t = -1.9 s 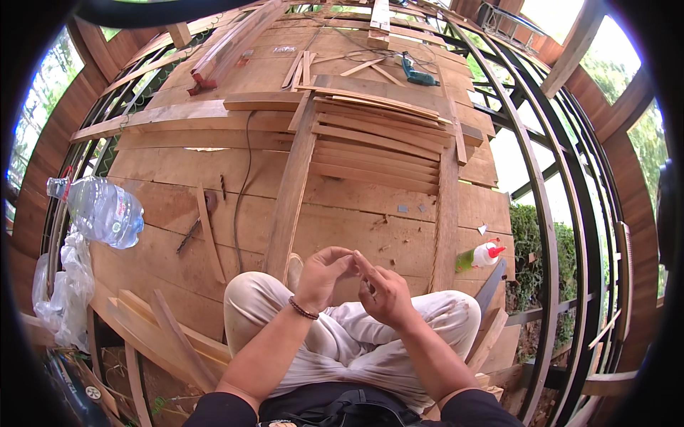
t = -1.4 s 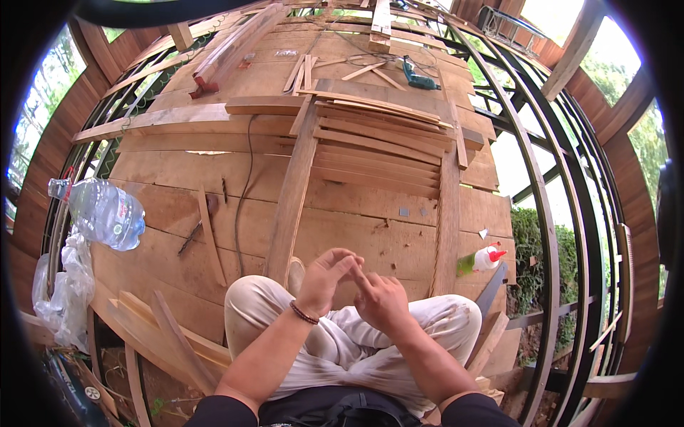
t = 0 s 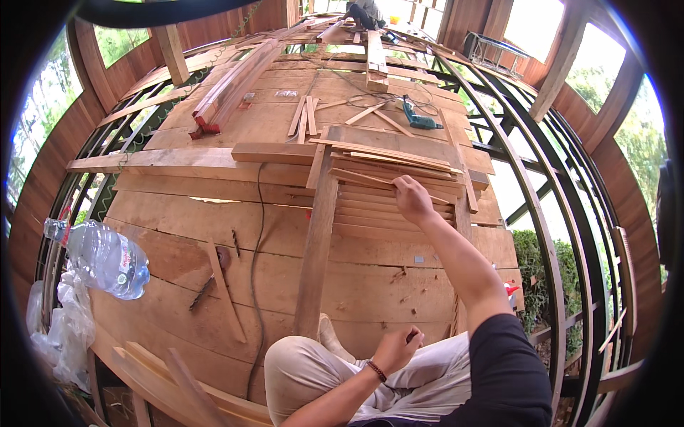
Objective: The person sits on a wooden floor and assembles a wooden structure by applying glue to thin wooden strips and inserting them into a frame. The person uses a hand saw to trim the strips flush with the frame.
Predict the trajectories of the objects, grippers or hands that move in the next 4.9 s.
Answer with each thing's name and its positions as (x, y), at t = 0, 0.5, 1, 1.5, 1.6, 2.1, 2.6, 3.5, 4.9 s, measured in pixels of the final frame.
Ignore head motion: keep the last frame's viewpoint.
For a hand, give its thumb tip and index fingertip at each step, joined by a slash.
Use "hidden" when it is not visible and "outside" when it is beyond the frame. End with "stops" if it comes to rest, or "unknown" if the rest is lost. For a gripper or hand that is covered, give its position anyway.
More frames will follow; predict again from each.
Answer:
thin wooden slat: (389, 184) (405, 333) (371, 305) (363, 297) (366, 295) (376, 295) (389, 292) (383, 296) (412, 245)
left hand: (420, 337)/(417, 337) (393, 317)/(398, 310) (245, 238)/(254, 231) (291, 253)/(285, 245) (293, 254)/(289, 247) (303, 260)/(298, 257) (325, 262)/(325, 250) (288, 251)/(295, 253) (346, 241)/(349, 241)
right hand: (395, 191)/(394, 189) (391, 325)/(390, 320) (408, 323)/(405, 316) (394, 326)/(391, 319) (395, 324)/(391, 316) (409, 319)/(411, 300) (428, 301)/(429, 279) (422, 308)/(425, 306) (453, 254)/(460, 248)

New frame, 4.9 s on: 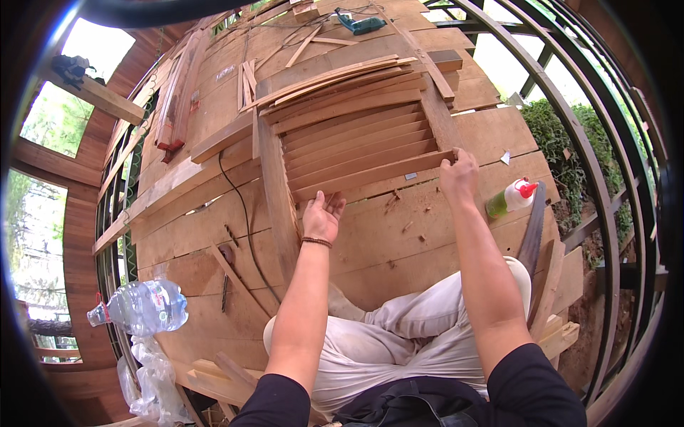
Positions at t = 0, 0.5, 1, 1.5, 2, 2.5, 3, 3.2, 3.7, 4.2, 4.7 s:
thin wooden slat: (374, 174) (371, 172) (369, 172) (369, 173) (363, 169) (340, 246) (304, 294) (322, 298) (344, 344) (379, 370) (401, 367)
green and white glue bottle with red nozzle: (511, 199) (511, 199) (511, 199) (511, 199) (511, 199) (511, 199) (487, 176) (518, 186) (596, 221) (617, 235) (617, 247)
left hand: (319, 190)/(324, 187) (314, 188)/(320, 185) (314, 190)/(318, 186) (312, 190)/(316, 186) (310, 186)/(312, 185) (294, 196)/(305, 198) (272, 254)/(282, 253) (289, 252)/(299, 250) (347, 302)/(348, 287) (401, 355)/(405, 335) (419, 366)/(426, 344)
right hand: (447, 160)/(455, 149) (438, 161)/(448, 147) (438, 161)/(447, 148) (437, 166)/(445, 151) (412, 180)/(430, 156) (504, 222)/(505, 212) (482, 193)/(481, 187) (516, 196)/(515, 185) (594, 231)/(597, 215) (644, 297)/(628, 212) (637, 325)/(633, 215)

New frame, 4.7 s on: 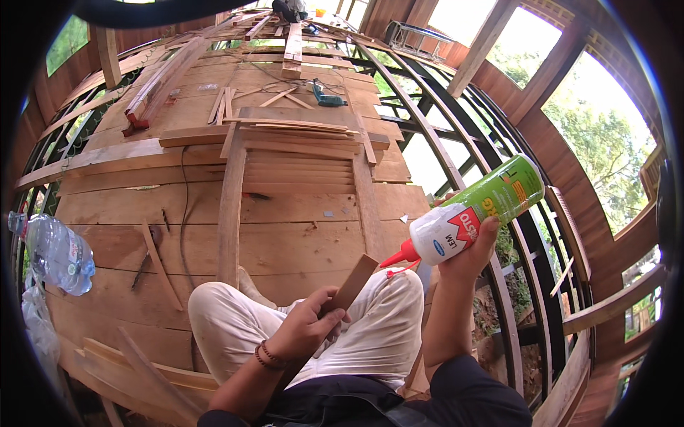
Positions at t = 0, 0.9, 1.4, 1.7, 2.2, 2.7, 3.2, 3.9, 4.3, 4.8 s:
thin wooden slat: (326, 318) (335, 328) (335, 323) (420, 381) (323, 329) (329, 335) stops
green and white glue bottle with red nozzle: (473, 212) (479, 212) (485, 214) (531, 229) (511, 231) (476, 229) stops
left hand: (343, 314)/(346, 297) (358, 323)/(358, 307) (361, 326)/(359, 305) outside/(463, 351) (350, 325)/(349, 319) (352, 331)/(349, 330) stops
right hand: (492, 220)/(475, 187) (490, 221)/(484, 187) (511, 224)/(493, 189) (560, 234)/(542, 202) (538, 248)/(517, 201) (478, 258)/(476, 193) (477, 259)/(472, 198) (479, 259)/(475, 202) stops

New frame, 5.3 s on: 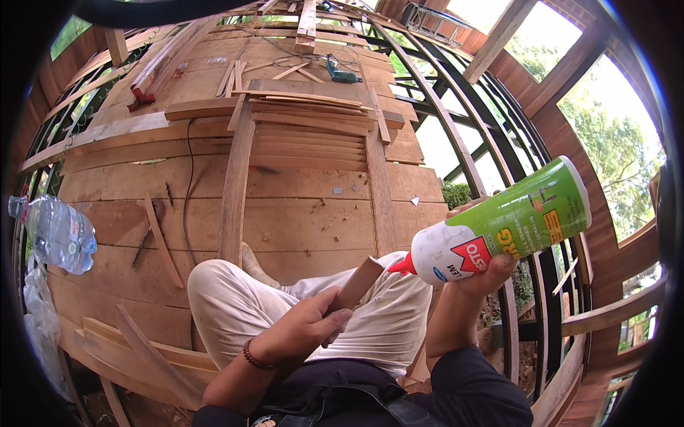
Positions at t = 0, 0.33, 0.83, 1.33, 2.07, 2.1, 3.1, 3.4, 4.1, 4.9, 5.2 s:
thin wooden slat: (326, 318) (322, 317) (330, 317) (332, 320) (319, 316) (315, 312) (222, 261) (218, 260) (352, 203) (372, 227) (369, 226)
green and white glue bottle with red nozzle: (497, 224) (515, 223) (505, 220) (500, 219) (502, 230) (503, 228) (425, 231) stops
left hand: (350, 310)/(346, 318) (340, 306)/(349, 303) (362, 323)/(354, 278) (364, 326)/(355, 280) (350, 315)/(336, 274) (346, 312)/(331, 272) (208, 212)/(222, 203) (203, 211)/(217, 200) (95, 229)/(114, 151) unknown
right hand: (501, 261)/(498, 194) (536, 251)/(518, 191) (504, 259)/(511, 187) (506, 253)/(503, 188) (494, 261)/(506, 197) (491, 258)/(506, 197) (422, 242)/(419, 236) (411, 237)/(406, 229) (329, 266)/(333, 243) (353, 256)/(356, 241) (350, 256)/(355, 240)

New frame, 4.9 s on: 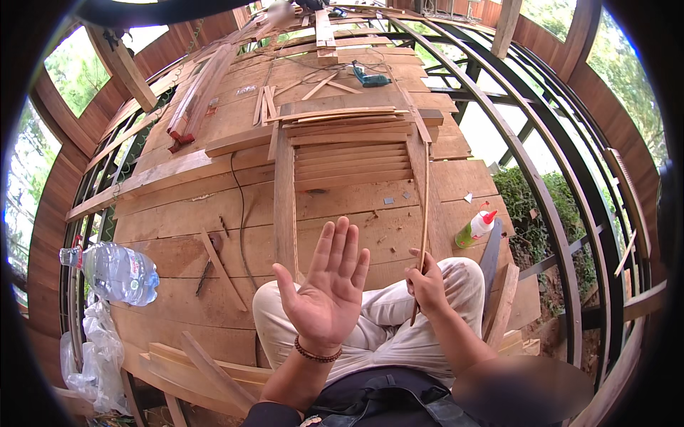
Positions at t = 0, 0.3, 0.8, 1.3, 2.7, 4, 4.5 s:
thin wooden slat: (423, 237) (421, 236) (418, 234) (476, 174) (355, 188) (358, 194) (361, 189)
right hand: (406, 269)/(410, 252) (405, 269)/(409, 251) (401, 269)/(408, 252) (504, 254)/(518, 227) (376, 199)/(368, 184) (415, 208)/(416, 189) (414, 195)/(416, 185)

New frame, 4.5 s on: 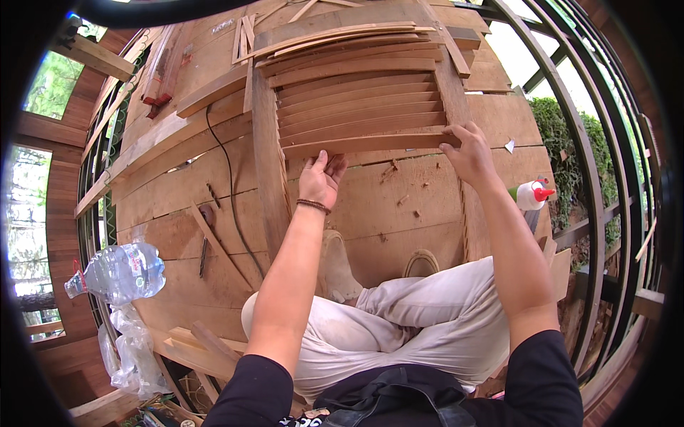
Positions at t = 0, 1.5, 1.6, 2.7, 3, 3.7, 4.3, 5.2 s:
thick wooden block: (547, 258) (547, 258) (547, 258) (547, 258) (547, 258) (517, 301) (580, 275) (503, 234)
left hand: (322, 150)/(325, 147) (316, 153)/(319, 148) (315, 152)/(319, 149) (310, 152)/(312, 150) (327, 160)/(330, 159) (454, 322)/(463, 310) (375, 149)/(372, 117) (395, 131)/(398, 113)
right hand: (444, 146)/(447, 132) (438, 150)/(436, 129) (438, 150)/(436, 129) (434, 143)/(430, 121) (397, 189)/(395, 181) (504, 312)/(530, 306) (562, 313)/(571, 275) (501, 229)/(514, 198)

